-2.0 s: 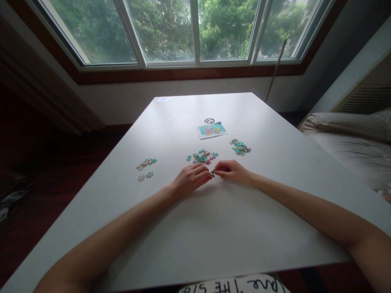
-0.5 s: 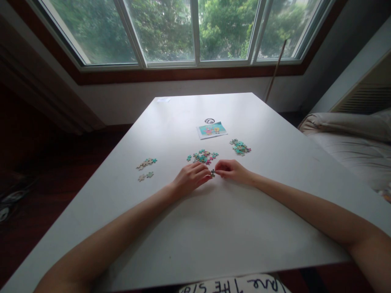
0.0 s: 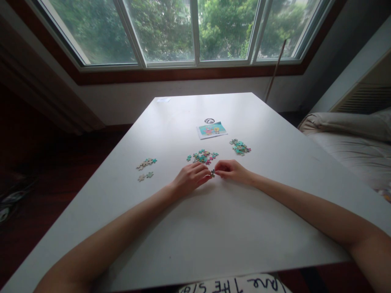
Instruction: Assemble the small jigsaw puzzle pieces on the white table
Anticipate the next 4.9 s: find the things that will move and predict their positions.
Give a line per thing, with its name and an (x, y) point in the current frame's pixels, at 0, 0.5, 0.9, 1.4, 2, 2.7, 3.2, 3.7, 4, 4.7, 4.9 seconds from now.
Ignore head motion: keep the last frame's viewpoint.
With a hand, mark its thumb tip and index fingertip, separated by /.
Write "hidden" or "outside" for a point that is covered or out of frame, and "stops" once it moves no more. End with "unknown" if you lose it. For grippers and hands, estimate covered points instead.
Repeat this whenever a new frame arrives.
dark green puzzle piece: (213, 173) (213, 172) (213, 172) (212, 173) (213, 174) (215, 174) (214, 174) (234, 147) (236, 147) hidden hidden
left hand: (210, 177)/(210, 177) (210, 178)/(210, 177) (210, 176)/(209, 176) (211, 178)/(210, 177) (211, 179)/(210, 179) (211, 178)/(211, 177) (212, 178)/(211, 178) (209, 183)/(200, 186) (208, 182)/(199, 186) (175, 167)/(172, 168) (148, 162)/(147, 157)
right hand: (215, 174)/(216, 174) (215, 173)/(215, 174) (215, 174)/(215, 174) (214, 173)/(215, 174) (214, 174)/(215, 175) (217, 170)/(219, 171) (216, 173)/(217, 174) (235, 148)/(236, 150) (241, 143)/(242, 143) (218, 169)/(225, 173) (218, 169)/(225, 172)

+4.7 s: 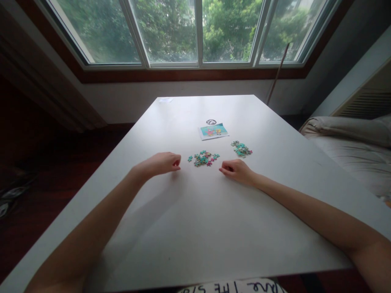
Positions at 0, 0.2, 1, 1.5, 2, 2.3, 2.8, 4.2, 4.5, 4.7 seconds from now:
pink puzzle piece: hidden hidden (142, 160) (148, 156) (212, 170) (215, 168) (215, 172) stops
left hand: (178, 167)/(175, 168) (151, 161)/(150, 156) (140, 161)/(140, 158) (146, 158)/(145, 157) (214, 173)/(212, 172) (213, 168)/(214, 169) (214, 173)/(212, 174) (218, 176)/(215, 176) (216, 175)/(215, 172) (216, 177)/(218, 173)
right hand: (221, 170)/(228, 174) (221, 170)/(228, 173) (219, 167)/(227, 171) (223, 169)/(230, 172) (223, 167)/(229, 172) (219, 171)/(218, 173) (217, 172)/(218, 175) stops

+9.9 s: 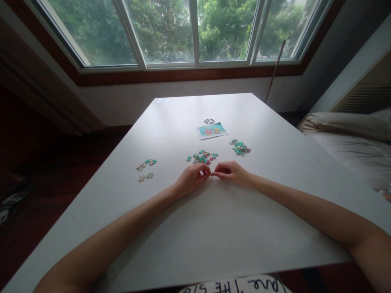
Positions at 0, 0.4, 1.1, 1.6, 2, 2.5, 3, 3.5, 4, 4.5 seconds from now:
pink puzzle piece: (213, 174) (212, 175) (205, 165) (200, 165) stops
green patterned puzzle piece: hidden hidden hidden hidden hidden hidden hidden (150, 160) (153, 155) (185, 153)
left hand: (207, 174)/(209, 176) (211, 178)/(210, 176) (204, 167)/(202, 165) (197, 164)/(198, 158) (198, 169)/(205, 166) (193, 173)/(201, 161) (150, 164)/(150, 158) (150, 162)/(150, 162) (153, 154)/(152, 158) (185, 154)/(183, 156)

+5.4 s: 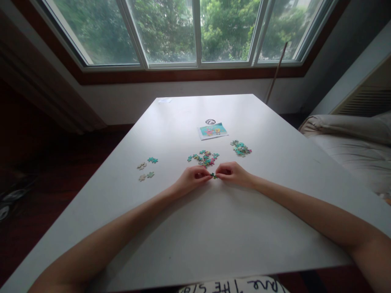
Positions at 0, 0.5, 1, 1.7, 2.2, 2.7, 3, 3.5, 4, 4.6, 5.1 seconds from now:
green patterned puzzle piece: (214, 176) (215, 176) (212, 174) (211, 173) (211, 174) (211, 173) (211, 173) (212, 174) (201, 167) stops
left hand: (212, 177)/(210, 180) (211, 178)/(210, 179) (209, 174)/(208, 176) (209, 173)/(208, 175) (208, 174)/(209, 176) (208, 173)/(209, 175) (209, 174)/(208, 177) (208, 175)/(207, 177) (206, 169)/(203, 173) (202, 165)/(198, 169) (193, 158)/(190, 169)

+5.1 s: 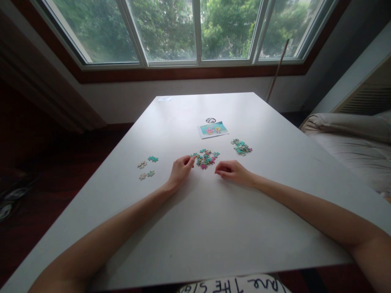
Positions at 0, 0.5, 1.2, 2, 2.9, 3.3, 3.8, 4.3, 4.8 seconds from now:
teal puzzle piece: (151, 158) (151, 158) (155, 159) (155, 158) (156, 157) (157, 156) (161, 152) (165, 152) (167, 152)
left hand: (195, 156)/(192, 168) (157, 159)/(160, 154) (151, 159)/(154, 158) (150, 160)/(154, 158) (150, 159)/(155, 158) (153, 157)/(156, 156) (156, 152)/(160, 152) (161, 152)/(163, 151) (163, 154)/(165, 152)

